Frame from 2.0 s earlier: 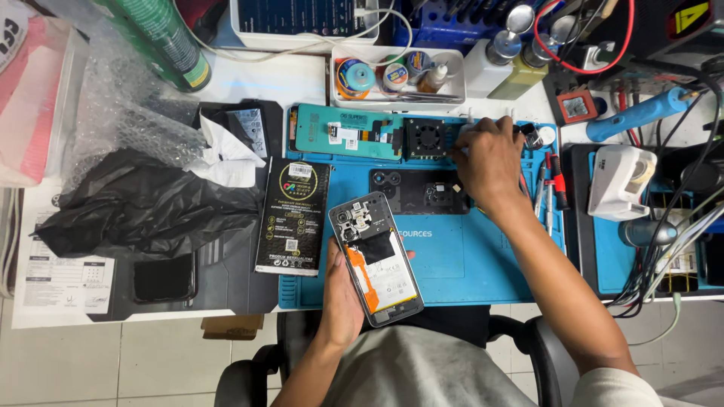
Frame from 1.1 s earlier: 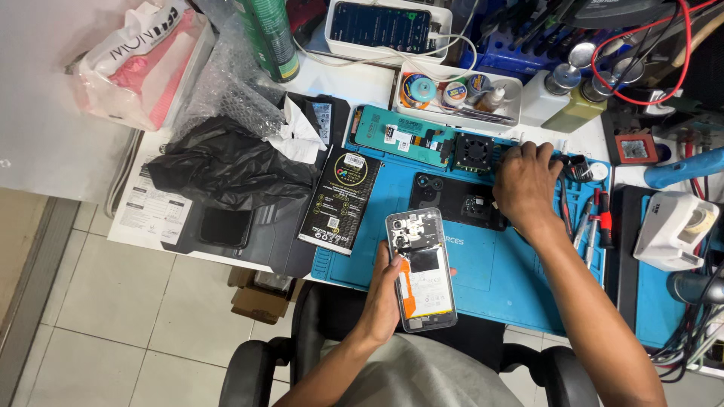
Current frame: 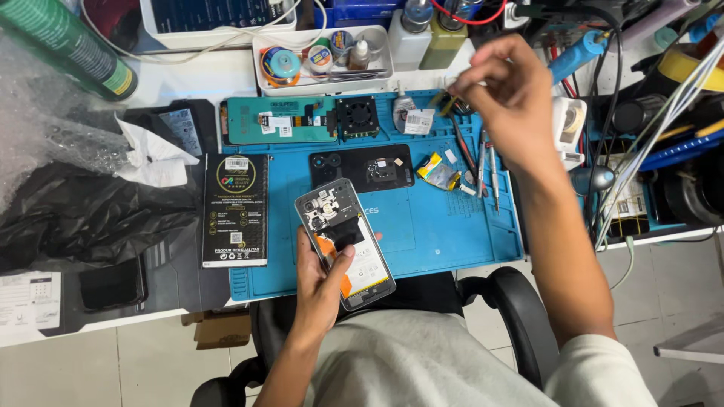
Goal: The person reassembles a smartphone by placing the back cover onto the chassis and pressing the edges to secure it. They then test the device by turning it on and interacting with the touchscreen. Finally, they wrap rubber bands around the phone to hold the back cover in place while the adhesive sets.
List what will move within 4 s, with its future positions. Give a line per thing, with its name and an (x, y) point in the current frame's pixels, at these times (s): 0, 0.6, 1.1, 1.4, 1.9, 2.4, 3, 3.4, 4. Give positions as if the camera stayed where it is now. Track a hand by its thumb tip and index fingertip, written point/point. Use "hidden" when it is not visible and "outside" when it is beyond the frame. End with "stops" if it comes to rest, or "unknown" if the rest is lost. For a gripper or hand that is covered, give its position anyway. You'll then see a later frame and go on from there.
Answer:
smartphone with exposed internals: (345, 244) (354, 244) (342, 247) (340, 244) (399, 236) (385, 206) (262, 225) (260, 231) (220, 207)
yellow rubber band: (449, 99) (411, 241) (355, 192) (369, 204) (425, 219) (405, 209) (286, 217) (281, 228) (238, 196)
left hand: (352, 247)/(335, 217) (362, 247)/(347, 226) (350, 251)/(337, 234) (347, 250)/(337, 234) (409, 244)/(397, 220) (398, 210)/(381, 189) (274, 231)/(245, 202) (270, 234)/(246, 203) (216, 209)/(179, 165)
right hand: (467, 83)/(477, 64) (438, 246)/(421, 215) (348, 219)/(375, 115) (352, 233)/(374, 144) (415, 250)/(450, 170) (406, 277)/(426, 222) (338, 215)/(343, 182) (250, 161)/(246, 151) (301, 270)/(233, 163)

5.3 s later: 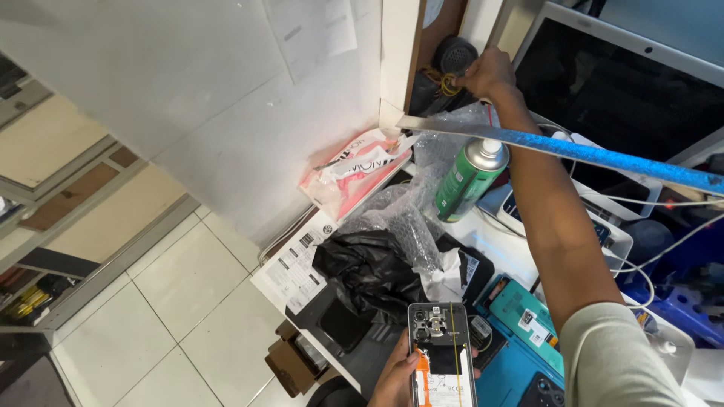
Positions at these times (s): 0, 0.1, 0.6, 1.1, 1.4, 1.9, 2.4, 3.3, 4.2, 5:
smartphone with exposed internals: (440, 357) (442, 356) (438, 366) (445, 376) (486, 402) outside outside outside outside outside
yellow rubber band: (456, 353) (457, 351) (451, 363) (461, 373) (503, 405) outside outside hidden outside hidden
yellow rubber band: hidden hidden (455, 74) (487, 92) (579, 211) outside outside outside outside outside
yellow rubber band: hidden hidden hidden hidden (579, 210) outside outside hidden hidden outside
yellow rubber band: hidden hidden hidden hidden (579, 210) outside outside hidden hidden outside
left hand: (414, 346)/(436, 312) (418, 345)/(430, 311) (415, 349)/(432, 314) (422, 355)/(440, 319) (467, 381)/(488, 348) outside outside outside outside outside
right hand: (457, 77)/(470, 75) (461, 80)/(473, 77) (462, 61)/(469, 59) (496, 90)/(499, 78) (598, 206)/(589, 194) outside outside outside outside outside

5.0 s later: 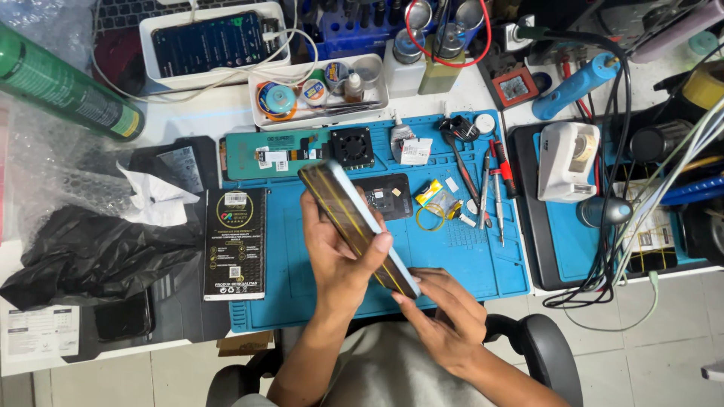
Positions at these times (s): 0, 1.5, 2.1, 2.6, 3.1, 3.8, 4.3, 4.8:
smartphone with exposed internals: (359, 231) (350, 229) (383, 270) (398, 270) (349, 268) (428, 276) (409, 245) (339, 277)
yellow rubber band: hidden (373, 226) (394, 277) (383, 275) (368, 272) hidden hidden (343, 291)
yellow rubber band: (354, 227) (340, 234) (368, 269) (349, 269) (323, 269) hidden hidden (326, 274)
yellow rubber band: (429, 218) (424, 219) (484, 223) (394, 301) (415, 269) (461, 322) (408, 257) (387, 276)
left hand: (390, 236)/(337, 184) (312, 219)/(372, 190) (365, 234)/(421, 257) (375, 298)/(405, 251) (288, 230)/(385, 203) (388, 310)/(430, 254) (392, 257)/(385, 246) (376, 232)/(368, 299)
right hand: (400, 299)/(419, 283) (438, 233)/(432, 223) (505, 220)/(495, 164) (408, 317)/(372, 162) (488, 274)/(496, 187) (434, 304)/(470, 230) (432, 232)/(415, 216) (399, 293)/(388, 227)

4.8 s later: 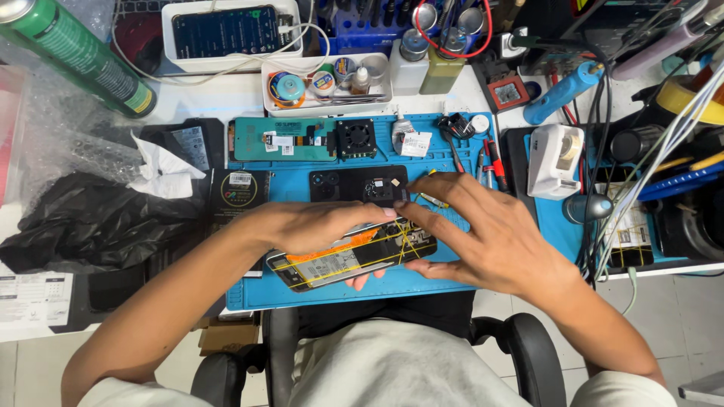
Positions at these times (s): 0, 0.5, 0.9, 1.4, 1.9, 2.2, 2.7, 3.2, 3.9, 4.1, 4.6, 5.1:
smartphone with exposed internals: (352, 253) (338, 252) (332, 247) (348, 231) (362, 233) (383, 233) (360, 234) (312, 244) (325, 268) (320, 261) (301, 254) (319, 249)
yellow rubber band: (355, 267) (341, 269) (338, 263) (359, 242) (375, 242) (399, 234) (379, 229) (328, 240) (336, 268) (334, 261) (317, 252) (335, 248)
yellow rubber band: (339, 250) (330, 247) (325, 241) (332, 225) (346, 225) (373, 232) (348, 240) (301, 250) (311, 266) (307, 263) (288, 257) (306, 252)
yellow rubber band: (405, 240) (388, 238) (377, 230) (372, 200) (381, 195) (390, 193) (349, 199) (294, 211) (318, 234) (312, 228) (287, 222) (310, 216)
yellow rubber band: (430, 202) (430, 202) (433, 211) (445, 220) (432, 236) (424, 258) (408, 279) hidden hidden hidden (407, 235) (407, 235)
left hand: (390, 210)/(377, 279) (376, 208)/(366, 280) (356, 203)/(367, 266) (337, 175)/(391, 211) (338, 176)/(402, 198) (342, 188)/(411, 207) (312, 213)/(377, 193) (266, 223)/(312, 196) (293, 222)/(343, 197) (281, 226)/(327, 192) (254, 229)/(294, 181) (278, 219)/(330, 187)
right hand: (410, 269)/(404, 202) (435, 257)/(419, 188) (439, 221)/(439, 209) (452, 217)/(446, 213) (440, 234)/(436, 207) (417, 257)/(422, 212) (403, 288)/(393, 263) (434, 213)/(419, 196) (413, 219)/(403, 205) (410, 237)/(407, 214) (408, 191)/(404, 184) (401, 203)/(393, 195)

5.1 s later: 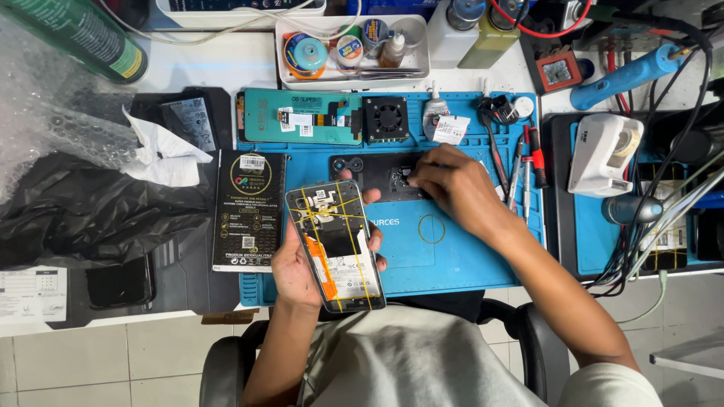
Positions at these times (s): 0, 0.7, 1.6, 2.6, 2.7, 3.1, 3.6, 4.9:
smartphone with exposed internals: (336, 246) (348, 239) (356, 240) (353, 238) (353, 239) (365, 238) (401, 255) (411, 290)
yellow rubber band: (354, 245) (366, 238) (374, 237) (372, 236) (371, 237) (384, 237) (416, 258) (413, 291)
yellow rubber band: (321, 249) (334, 243) (344, 242) (341, 240) (342, 241) (354, 241) (385, 250) (399, 282)
yellow rubber band: (326, 208) (339, 200) (349, 201) (347, 198) (347, 199) (361, 197) (412, 212) (430, 229)
tiny white phone part: (405, 172) (405, 172) (404, 178) (411, 174) (414, 174) (450, 175) (495, 177) hidden
left hand: (289, 212)/(348, 173) (303, 205)/(361, 182) (310, 206)/(371, 185) (309, 205)/(367, 184) (308, 205)/(366, 184) (324, 204)/(383, 189) (368, 213)/(434, 222) (404, 236)/(455, 263)
right hand: (421, 188)/(413, 180) (414, 191)/(416, 179) (413, 187)/(408, 174) (412, 187)/(399, 161) (413, 184)/(400, 169) (438, 185)/(432, 175) (472, 182)/(467, 176) (493, 266)/(469, 241)

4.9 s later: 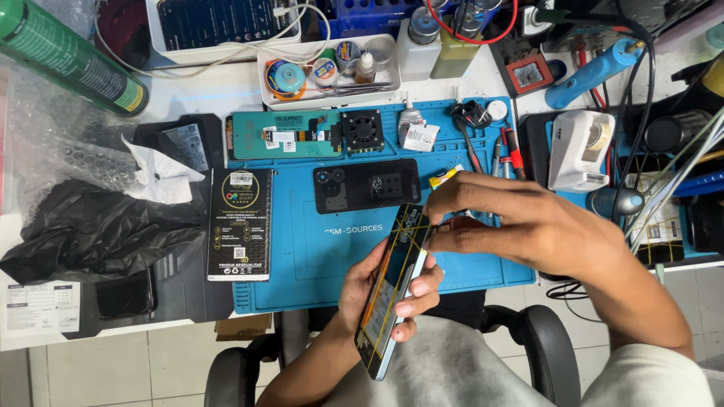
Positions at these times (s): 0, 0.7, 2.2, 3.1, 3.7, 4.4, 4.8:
left hand: (387, 240)/(431, 262) (394, 245)/(442, 260) (386, 241)/(438, 243) (379, 241)/(433, 242) (377, 244)/(427, 242) stops
right hand: (455, 261)/(430, 237) (479, 254)/(452, 238) (447, 229)/(437, 214) (428, 231)/(427, 220) (417, 229)/(416, 218) (424, 222)/(428, 210) (420, 233)/(421, 219)

